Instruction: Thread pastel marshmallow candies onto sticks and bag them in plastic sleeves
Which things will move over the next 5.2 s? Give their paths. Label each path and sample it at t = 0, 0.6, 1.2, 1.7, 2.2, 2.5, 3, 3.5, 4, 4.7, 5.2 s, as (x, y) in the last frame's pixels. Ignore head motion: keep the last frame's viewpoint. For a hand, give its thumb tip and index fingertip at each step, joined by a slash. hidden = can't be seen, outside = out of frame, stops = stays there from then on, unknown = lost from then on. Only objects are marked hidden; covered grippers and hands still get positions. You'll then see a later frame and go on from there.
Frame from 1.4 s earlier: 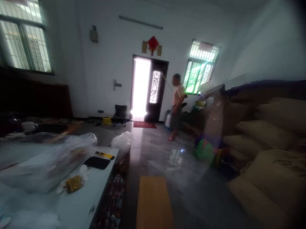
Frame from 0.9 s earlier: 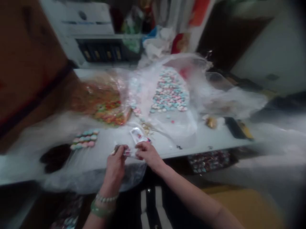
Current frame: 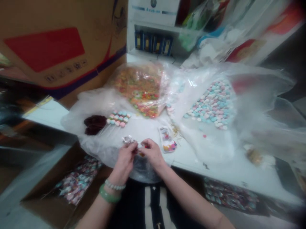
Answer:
clear printed plastic sleeve: (134, 146) (123, 148) (102, 150) (100, 145) (108, 138) (108, 149) (115, 152) (112, 154) (116, 154) (122, 156) (123, 158)
pastel marshmallow skewer: (124, 120) (124, 120) (124, 123) (131, 124) (130, 142) (141, 139) (137, 145) (138, 149) (133, 152) stops
small blue marshmallow piece: hidden hidden hidden hidden (124, 152) (124, 152) (122, 150) (116, 146) (121, 146) hidden hidden
left hand: (138, 142)/(134, 145) (126, 143)/(126, 145) (102, 144)/(101, 145) (100, 139)/(99, 141) (105, 133)/(105, 135) (108, 141)/(107, 140) (126, 153)/(123, 148) (119, 146)/(119, 145) (122, 145)/(124, 144) (125, 146)/(126, 146) (126, 147)/(127, 148)
right hand: (140, 148)/(142, 146) (132, 146)/(132, 152) (121, 134)/(121, 136) (137, 132)/(139, 135) (143, 151)/(144, 155) (151, 148)/(152, 152) (148, 153)/(150, 157) (149, 157)/(152, 160) (145, 161)/(147, 165) (143, 163)/(142, 166) (144, 164)/(143, 167)

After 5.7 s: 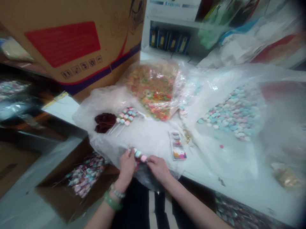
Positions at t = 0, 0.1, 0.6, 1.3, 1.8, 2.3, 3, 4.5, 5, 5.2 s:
clear printed plastic sleeve: (131, 156) (132, 157) (120, 152) (135, 151) (137, 150) (122, 143) (121, 142) (132, 146) (135, 147) (136, 148)
pastel marshmallow skewer: (141, 156) (141, 156) (145, 148) (149, 138) (142, 139) (148, 148) (150, 151) (147, 142) (140, 152) (140, 158)
left hand: (135, 150)/(136, 154) (135, 150)/(136, 155) (122, 144)/(127, 143) (144, 149)/(142, 149) (141, 146)/(142, 148) (123, 142)/(128, 139) (121, 140)/(123, 140) (136, 144)/(139, 143) (141, 146)/(139, 147) (140, 145)/(141, 147)
right hand: (150, 164)/(147, 167) (149, 163)/(146, 166) (148, 162)/(150, 162) (145, 155)/(148, 148) (147, 148)/(146, 147) (158, 160)/(152, 158) (162, 160)/(154, 160) (155, 152)/(151, 150) (151, 158)/(147, 161) (150, 160)/(147, 162)

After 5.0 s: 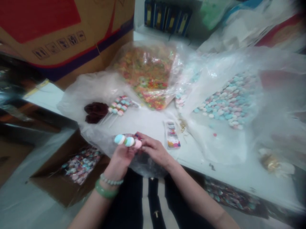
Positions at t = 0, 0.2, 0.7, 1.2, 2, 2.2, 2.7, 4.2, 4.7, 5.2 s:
clear printed plastic sleeve: (127, 138) (128, 138) (132, 139) (133, 137) (117, 133) (117, 133) (116, 134) (117, 133) (129, 136) (134, 139)
pastel marshmallow skewer: (132, 142) (132, 148) (129, 149) (134, 146) (144, 141) (142, 146) (145, 139) (142, 147) (147, 130) (148, 130)
right hand: (143, 148)/(139, 151) (142, 150)/(139, 152) (141, 151)/(136, 153) (145, 149)/(142, 151) (159, 152)/(150, 150) (157, 154)/(148, 153) (157, 148)/(151, 149) (151, 156)/(149, 156) (143, 147)/(142, 141) (146, 142)/(146, 142)

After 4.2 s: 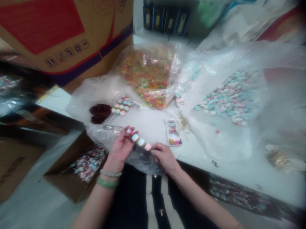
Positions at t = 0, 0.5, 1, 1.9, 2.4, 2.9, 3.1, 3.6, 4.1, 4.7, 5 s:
clear printed plastic sleeve: (120, 131) (131, 133) (136, 136) (138, 139) (136, 138) (132, 135) (126, 134) (124, 133) (120, 133) (123, 133) (125, 134)
pastel marshmallow skewer: (143, 144) (148, 127) (149, 128) (141, 131) (142, 126) (154, 126) (155, 134) (147, 138) (148, 140) (147, 142) (146, 144)
left hand: (125, 130)/(128, 127) (137, 134)/(140, 131) (141, 136)/(142, 137) (142, 134)/(141, 134) (141, 136)/(142, 136) (135, 134)/(136, 134) (130, 131)/(132, 131) (128, 131)/(130, 131) (128, 130)/(126, 130) (132, 132)/(130, 132) (135, 132)/(133, 134)
right hand: (152, 152)/(151, 152) (144, 143)/(143, 138) (147, 139)/(148, 139) (149, 140)/(146, 139) (149, 140)/(146, 136) (159, 137)/(157, 137) (163, 144)/(160, 144) (161, 147)/(153, 147) (162, 147)/(155, 149) (161, 149)/(153, 149) (155, 152)/(150, 151)

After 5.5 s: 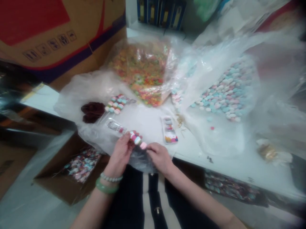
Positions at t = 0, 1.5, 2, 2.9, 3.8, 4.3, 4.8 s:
pastel marshmallow skewer: (139, 142) (134, 142) (132, 143) (133, 141) (136, 140) (136, 138) (134, 138)
left hand: (131, 131)/(134, 133) (124, 128)/(128, 130) (124, 127)/(129, 133) (130, 129)/(136, 135) (128, 128)/(130, 132) (130, 128)/(136, 132) (120, 127)/(127, 127)
right hand: (148, 152)/(144, 152) (145, 151)/(140, 152) (143, 152)/(140, 155) (142, 151)/(138, 152) (145, 148)/(144, 149) (142, 148)/(141, 148) (141, 145)/(141, 146)

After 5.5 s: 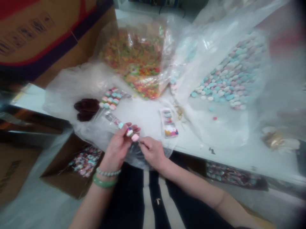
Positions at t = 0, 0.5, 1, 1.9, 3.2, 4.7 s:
clear printed plastic sleeve: (119, 123) (123, 118) (121, 122) (123, 126) (122, 126) (130, 122)
pastel marshmallow skewer: (131, 134) (134, 130) (133, 133) (134, 134) (130, 134) (134, 126)
left hand: (126, 124)/(129, 125) (141, 132)/(141, 131) (127, 118)/(130, 123) (125, 119)/(128, 123) (125, 119)/(128, 122) (131, 121)/(137, 121)
right hand: (141, 144)/(137, 145) (139, 142)/(139, 144) (140, 142)/(139, 144) (140, 143)/(137, 145) (138, 141)/(137, 144) (144, 139)/(144, 140)

